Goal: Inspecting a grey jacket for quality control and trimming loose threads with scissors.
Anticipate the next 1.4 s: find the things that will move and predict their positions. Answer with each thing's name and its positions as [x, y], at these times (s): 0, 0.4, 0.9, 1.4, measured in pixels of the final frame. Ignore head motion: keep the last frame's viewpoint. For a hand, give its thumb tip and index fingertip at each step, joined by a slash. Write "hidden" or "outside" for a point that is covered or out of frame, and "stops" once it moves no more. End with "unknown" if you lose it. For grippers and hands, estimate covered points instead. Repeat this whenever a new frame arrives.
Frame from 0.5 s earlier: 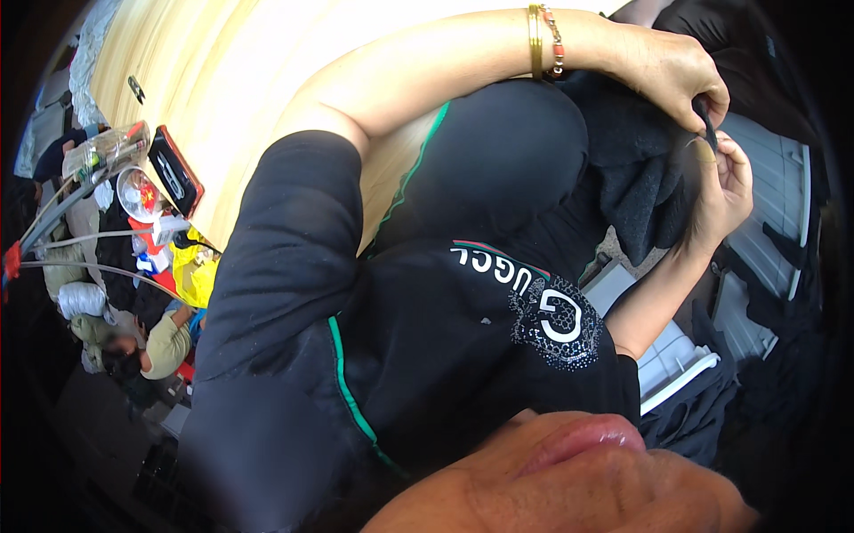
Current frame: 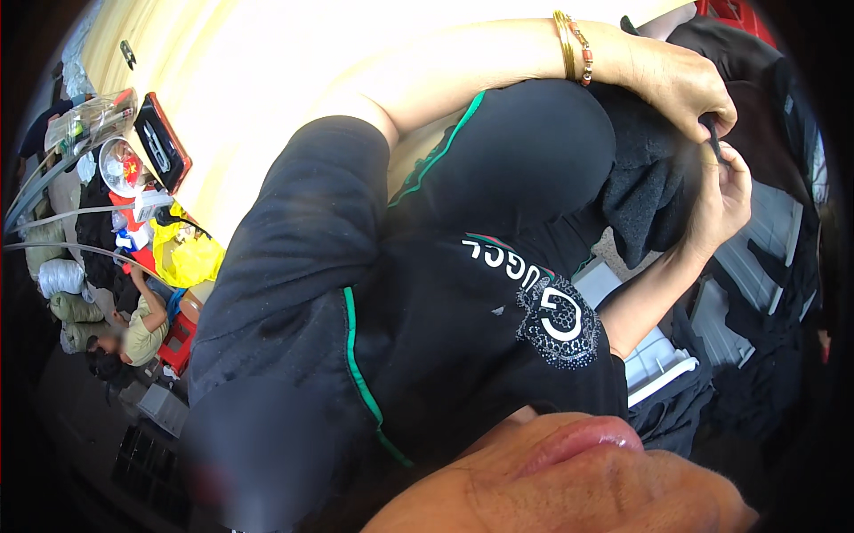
dark grey jacket: [647, 173] [655, 177] [658, 158] [676, 172]
left hand: [701, 137]/[712, 128] [702, 129]/[712, 122] [638, 88]/[634, 72] [692, 89]/[670, 75]
right hand: [706, 148]/[718, 142] [700, 154]/[719, 144] [673, 233]/[680, 225] [739, 269]/[751, 263]

